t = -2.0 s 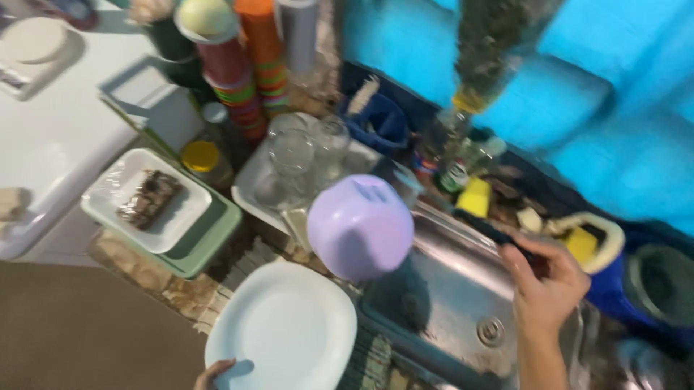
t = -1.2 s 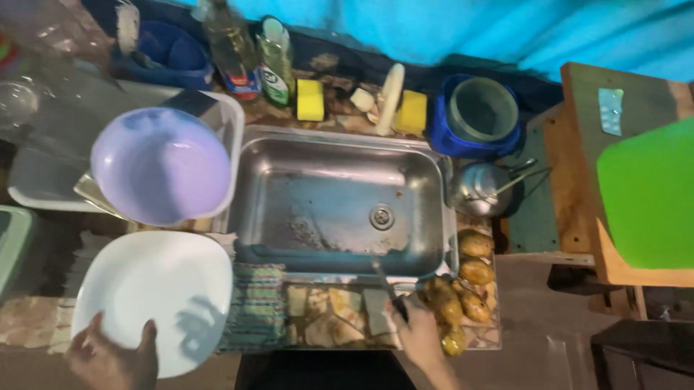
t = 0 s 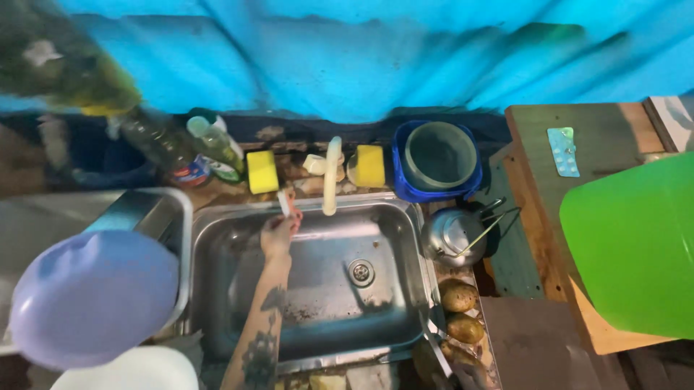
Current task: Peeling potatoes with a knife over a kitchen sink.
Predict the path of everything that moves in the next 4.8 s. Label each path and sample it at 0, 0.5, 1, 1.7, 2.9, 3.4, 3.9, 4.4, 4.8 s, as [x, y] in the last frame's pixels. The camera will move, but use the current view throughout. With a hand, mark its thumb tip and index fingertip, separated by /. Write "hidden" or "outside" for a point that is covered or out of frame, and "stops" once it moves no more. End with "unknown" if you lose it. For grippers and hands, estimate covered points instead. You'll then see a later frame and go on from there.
black-handled knife: [412, 357] [435, 346] [444, 386] [396, 343] [346, 322] [331, 312] [333, 325] [350, 311] [339, 317]
large knobbly potato: [426, 361] [426, 361] [422, 372] [320, 338] [320, 346] [325, 339] [331, 344] [319, 334] [328, 364]
orange and white peeler: [286, 205] [291, 188] stops
cream curved faucet spout: [333, 165] [333, 165] [362, 166] [355, 158] stops
left hand: [292, 217]/[287, 216] [292, 229]/[286, 221] [361, 226]/[365, 196] [323, 341]/[339, 322] [325, 356]/[321, 321] [321, 347]/[317, 315] [336, 360]/[315, 324] [342, 354]/[297, 312] [319, 387]/[318, 317]

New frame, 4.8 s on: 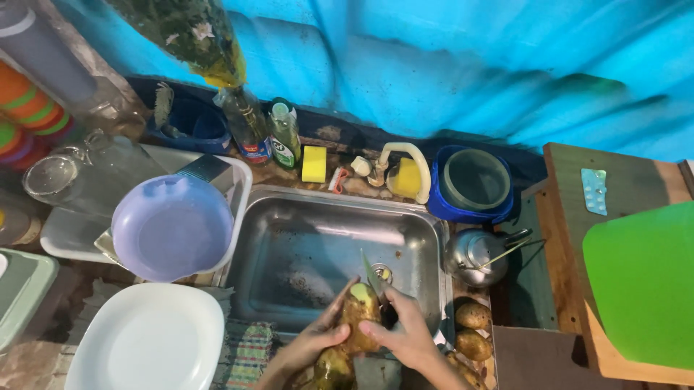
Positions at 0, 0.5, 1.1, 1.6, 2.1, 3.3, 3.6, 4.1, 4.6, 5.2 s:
black-handled knife: [375, 282] [363, 273] [364, 269] [396, 264] hidden hidden [366, 345] [394, 351] [417, 357] [422, 347]
large knobbly potato: [358, 320] [356, 313] [355, 308] [333, 291] [345, 323] [361, 348] [345, 353] [355, 373] [331, 330] [321, 325]
small round greenish potato piece: hidden hidden hidden [386, 305] [403, 306] [370, 314] [348, 303] [371, 324] [391, 350] [416, 382]
left hand: [351, 331]/[355, 281] [346, 309]/[353, 280] [342, 297]/[358, 278] [327, 299]/[317, 267] [362, 349]/[336, 297] [365, 316]/[375, 318] [343, 299]/[356, 306] [363, 321]/[373, 323] [328, 307]/[339, 313] [310, 299]/[322, 293]
right hand: [363, 324]/[369, 288] [367, 330]/[392, 291] [362, 317]/[386, 285] [380, 320]/[390, 289] [378, 327]/[380, 310] [370, 343]/[396, 350] [367, 354]/[393, 358] [370, 331]/[376, 305] [420, 379]/[435, 354] [426, 366]/[429, 353]

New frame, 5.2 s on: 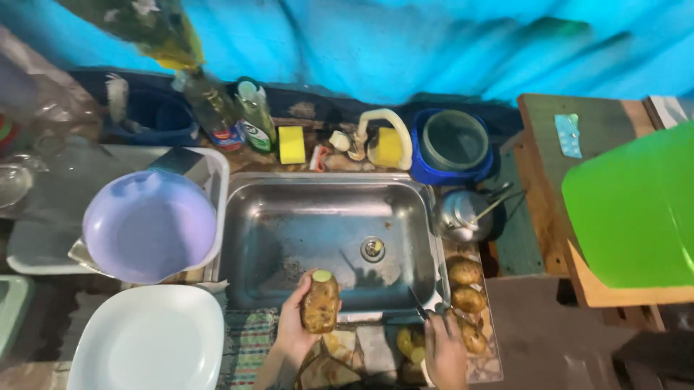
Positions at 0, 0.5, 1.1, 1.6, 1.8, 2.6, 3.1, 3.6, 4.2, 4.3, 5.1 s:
black-handled knife: [420, 307] [355, 269] [352, 249] [342, 252] [344, 243] [339, 265] [332, 291] [337, 285] [348, 253] [346, 257] [344, 261]
large knobbly potato: [320, 302] [331, 294] [342, 286] [333, 278] [332, 279] [332, 281] [327, 282] [314, 280] [321, 295] [327, 299] [336, 295]
left hand: [305, 279]/[316, 272] [319, 270]/[330, 260] [331, 255]/[356, 258] [320, 256]/[339, 255] [318, 255]/[336, 256] [315, 259]/[334, 256] [310, 264]/[325, 261] [293, 265]/[309, 258] [312, 274]/[327, 270] [318, 275]/[338, 279] [323, 269]/[348, 271]
right hand: [426, 323]/[427, 311] [371, 279]/[373, 277] [355, 302]/[379, 266] [344, 308]/[367, 268] [344, 317]/[367, 253] [335, 323]/[360, 270] [335, 315]/[362, 303] [348, 293]/[364, 303] [346, 278]/[366, 276] [344, 293]/[369, 276] [344, 317]/[368, 285]

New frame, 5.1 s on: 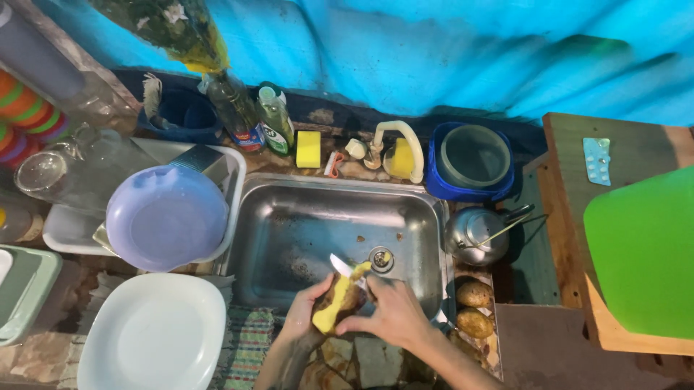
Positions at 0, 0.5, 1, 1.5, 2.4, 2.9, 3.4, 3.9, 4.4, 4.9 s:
black-handled knife: [347, 271] [348, 279] [344, 290] [331, 309] [345, 269] [351, 273] [352, 264] [353, 264] [353, 280] [352, 270]
large knobbly potato: [338, 303] [338, 299] [338, 289] [334, 287] [333, 309] [339, 307] [343, 297] [347, 289] [347, 288] [343, 278]
left hand: [327, 275]/[353, 281] [329, 274]/[352, 279] [322, 273]/[340, 270] [315, 276]/[336, 267] [321, 280]/[352, 288] [323, 280]/[351, 281] [329, 269]/[352, 272] [332, 264]/[355, 266] [332, 264]/[354, 269] [324, 257]/[344, 258]
right hand: [339, 328]/[369, 298] [338, 336]/[374, 301] [331, 331]/[366, 305] [337, 320]/[362, 322] [342, 310]/[372, 293] [346, 307]/[375, 298] [340, 322]/[377, 284] [338, 320]/[375, 286] [341, 315]/[376, 301] [333, 319]/[369, 282]

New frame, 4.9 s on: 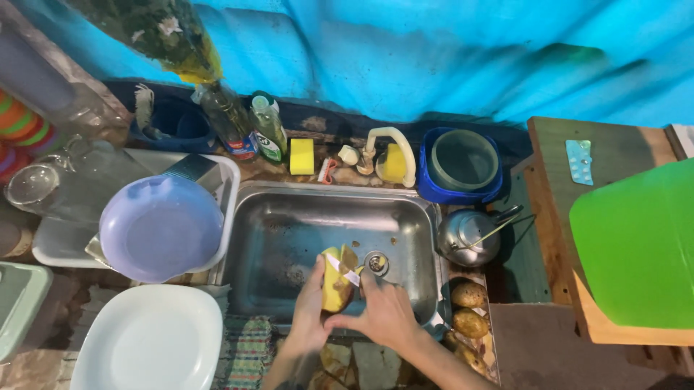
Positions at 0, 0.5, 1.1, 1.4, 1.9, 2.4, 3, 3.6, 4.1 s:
black-handled knife: [346, 272] [344, 283] [353, 261] [358, 255] [340, 262] [337, 286] [340, 275] [349, 269] [351, 267]
large knobbly potato: [337, 281] [338, 280] [317, 280] [319, 288] [328, 299] [330, 300] [334, 298] [336, 297] [336, 286]
left hand: [318, 260]/[338, 260] [320, 263]/[337, 260] [300, 264]/[318, 266] [299, 270]/[321, 269] [316, 275]/[340, 277] [319, 276]/[347, 269] [323, 275]/[344, 276] [330, 270]/[350, 271] [326, 263]/[348, 270]
right hand: [329, 320]/[363, 283] [333, 316]/[365, 290] [363, 263]/[364, 296] [354, 263]/[365, 279] [339, 334]/[370, 287] [336, 325]/[375, 309] [338, 324]/[373, 298] [343, 323]/[377, 290] [340, 309]/[371, 287]

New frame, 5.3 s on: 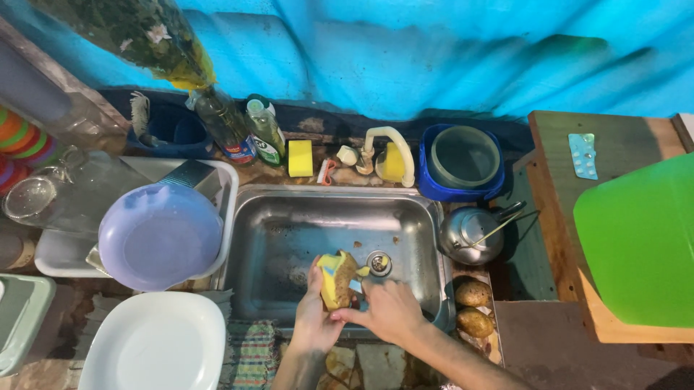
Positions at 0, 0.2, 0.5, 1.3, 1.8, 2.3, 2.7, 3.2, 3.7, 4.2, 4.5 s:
black-handled knife: [347, 282] [346, 292] [348, 304] [359, 254] [353, 243] [344, 266] [340, 274] [353, 262] [351, 259] [340, 280] [357, 263]
large knobbly potato: [337, 282] [336, 281] [337, 283] [327, 293] [327, 299] [334, 304] [330, 298] [341, 296] [340, 291] [339, 288] [345, 290]
left hand: [312, 270]/[324, 256] [314, 270]/[326, 257] [320, 275]/[339, 267] [306, 282]/[322, 271] [311, 290]/[328, 269] [314, 287]/[344, 282] [314, 281]/[333, 260] [325, 279]/[346, 264] [322, 275]/[340, 261] [321, 270]/[341, 255] [329, 271]/[342, 256]
right hand: [335, 320]/[371, 302] [335, 317]/[368, 303] [339, 317]/[368, 297] [354, 281]/[374, 286] [348, 274]/[375, 275] [336, 313]/[367, 293] [341, 300]/[369, 302] [344, 306]/[377, 293] [337, 315]/[375, 292] [338, 304]/[372, 303] [340, 307]/[378, 286]

